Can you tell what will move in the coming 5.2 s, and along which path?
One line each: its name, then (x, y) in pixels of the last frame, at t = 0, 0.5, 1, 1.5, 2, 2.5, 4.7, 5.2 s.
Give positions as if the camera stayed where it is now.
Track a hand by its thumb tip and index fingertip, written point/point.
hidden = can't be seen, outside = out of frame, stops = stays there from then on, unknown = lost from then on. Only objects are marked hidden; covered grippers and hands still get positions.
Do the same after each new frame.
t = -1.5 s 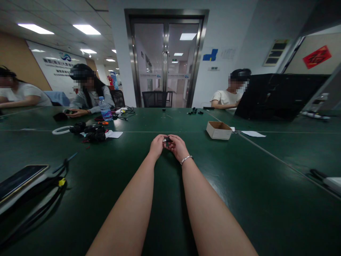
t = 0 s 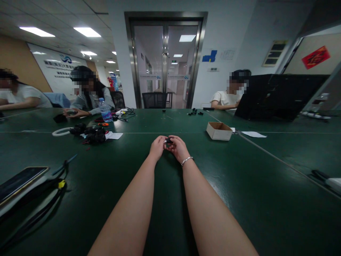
right hand: (170, 139)/(170, 137) (169, 139)/(170, 137) (170, 140)/(170, 137) (171, 139)/(170, 137) (167, 141)/(169, 137) (162, 145)/(166, 140) (167, 148)/(168, 145) (167, 149)/(168, 146)

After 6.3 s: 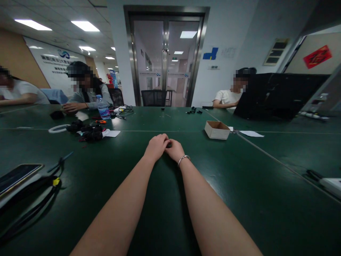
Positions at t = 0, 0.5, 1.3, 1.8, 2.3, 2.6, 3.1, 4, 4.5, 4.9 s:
small black connector with metal tip: (169, 144) (165, 143) (165, 142) (163, 142) (164, 141) (163, 142) (163, 144) (164, 140) stops
left hand: (168, 142)/(169, 142) (163, 140)/(162, 140) (162, 137)/(161, 143) (159, 136)/(158, 143) (162, 135)/(160, 140) (159, 136)/(158, 144) (157, 139)/(157, 147) (158, 135)/(158, 142) (161, 138)/(162, 137) (161, 138)/(161, 138)
right hand: (164, 148)/(164, 146) (167, 145)/(165, 139) (168, 144)/(168, 138) (165, 145)/(167, 139) (166, 143)/(167, 139) (166, 145)/(167, 139) (164, 149)/(167, 142) (165, 142)/(167, 138) (167, 139)/(168, 138) (167, 139)/(168, 138)

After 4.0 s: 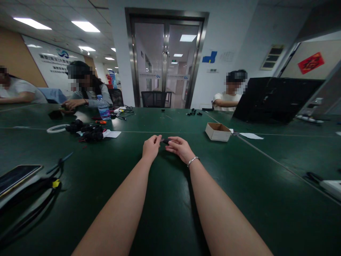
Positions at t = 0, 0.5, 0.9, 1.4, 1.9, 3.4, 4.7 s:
left hand: (161, 136)/(160, 143) (163, 139)/(163, 138) (163, 139)/(163, 140) (162, 137)/(160, 146) (163, 138)/(163, 138) stops

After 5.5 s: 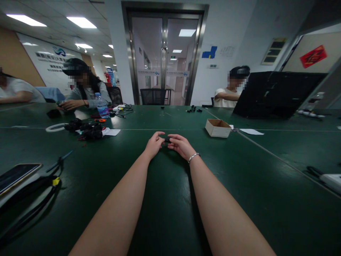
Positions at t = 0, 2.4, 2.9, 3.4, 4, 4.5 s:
small black connector with metal tip: (166, 139) hidden (153, 147) (170, 144) (169, 139) (169, 137)

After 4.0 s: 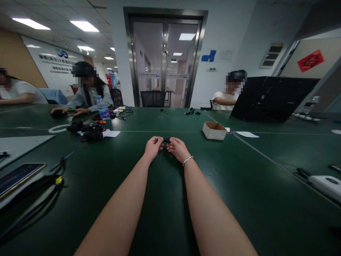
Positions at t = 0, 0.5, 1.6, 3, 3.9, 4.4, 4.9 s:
left hand: (164, 138)/(162, 139) (164, 137)/(163, 137) (163, 136)/(162, 138) (166, 136)/(162, 139) (163, 135)/(160, 143) (161, 133)/(159, 142) (158, 135)/(160, 146)

